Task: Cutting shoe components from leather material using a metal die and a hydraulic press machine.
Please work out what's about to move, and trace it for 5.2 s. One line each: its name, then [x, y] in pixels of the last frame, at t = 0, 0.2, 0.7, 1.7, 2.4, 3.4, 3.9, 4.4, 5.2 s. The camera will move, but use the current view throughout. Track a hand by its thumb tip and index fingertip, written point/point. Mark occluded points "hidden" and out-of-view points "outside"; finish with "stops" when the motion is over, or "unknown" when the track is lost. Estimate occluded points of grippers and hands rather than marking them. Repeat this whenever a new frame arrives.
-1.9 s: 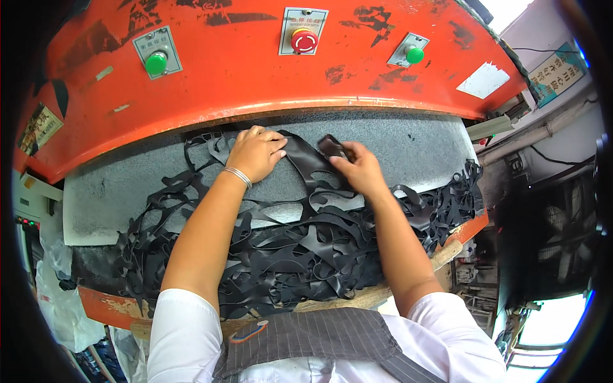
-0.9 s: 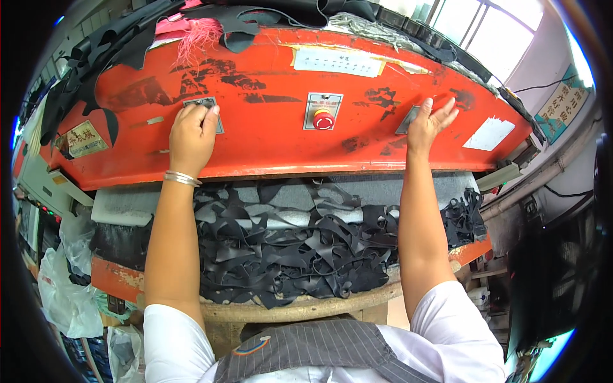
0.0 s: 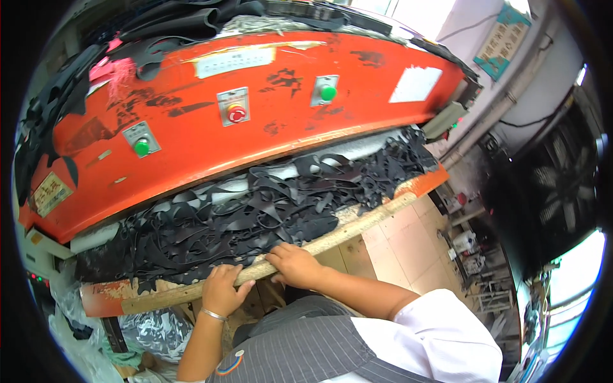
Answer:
metal cutting die: hidden hidden [240, 131] [339, 143] [362, 173] outside [350, 217] [378, 197] [378, 197]
pile of black leather scraps: [268, 213] [268, 213] [240, 216] [194, 200] [210, 225] [210, 225] [210, 225] [210, 225] [184, 225]
cut black leather pieces: hidden hidden hidden hidden [340, 194] [364, 377] hidden hidden hidden
left hand: [252, 284]/[240, 269] [252, 277]/[239, 267] [266, 244]/[251, 201] [199, 180]/[204, 148] [343, 186]/[330, 173] [366, 378]/[364, 382] outside outside/[191, 378] [133, 247]/[129, 245]
right hand: [275, 281]/[267, 257] [273, 275]/[269, 257] [242, 161]/[253, 155] [333, 161]/[331, 156] [357, 200]/[351, 190] [360, 367]/[354, 367] [354, 215]/[352, 204] [297, 194]/[312, 179] [183, 255]/[202, 211]

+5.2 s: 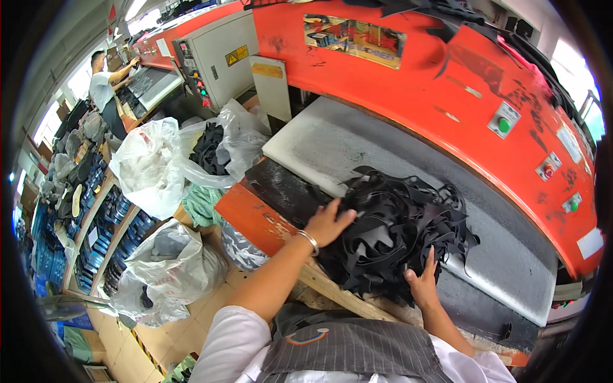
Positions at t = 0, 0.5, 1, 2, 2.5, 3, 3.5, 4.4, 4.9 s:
pile of black leather scraps: [397, 233] [340, 203] [356, 212] [292, 135] [186, 104] [223, 117] [205, 90] stops
clear plastic scrap bag: [220, 150] [220, 150] [247, 140] [246, 146] [229, 146] [240, 126] [242, 137] [239, 116] [241, 117]
left hand: [351, 213]/[335, 197] [287, 171]/[291, 166] [277, 107]/[279, 109] [193, 142]/[189, 142] [191, 127]/[199, 127] [195, 129]/[201, 134] [214, 137]/[209, 130] [188, 105]/[188, 110] [186, 106]/[188, 108]
right hand: [400, 273]/[433, 248] [351, 241]/[380, 214] [369, 211]/[394, 187] [317, 121]/[321, 126] [200, 141]/[214, 124] [206, 147]/[212, 149] [245, 122]/[242, 116] [293, 86]/[299, 83] [306, 90]/[309, 88]

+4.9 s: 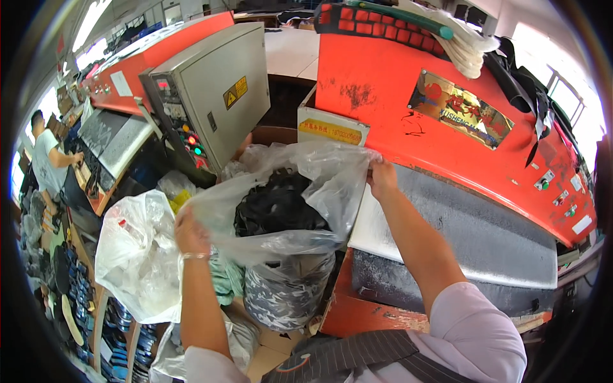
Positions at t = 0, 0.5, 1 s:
clear plastic scrap bag: [285, 206] [274, 210] [272, 212]
left hand: [198, 209]/[200, 210] [169, 209]/[175, 206] [166, 203]/[171, 205]
right hand: [371, 161]/[369, 154] [310, 256]/[290, 227] [365, 180]/[362, 177]

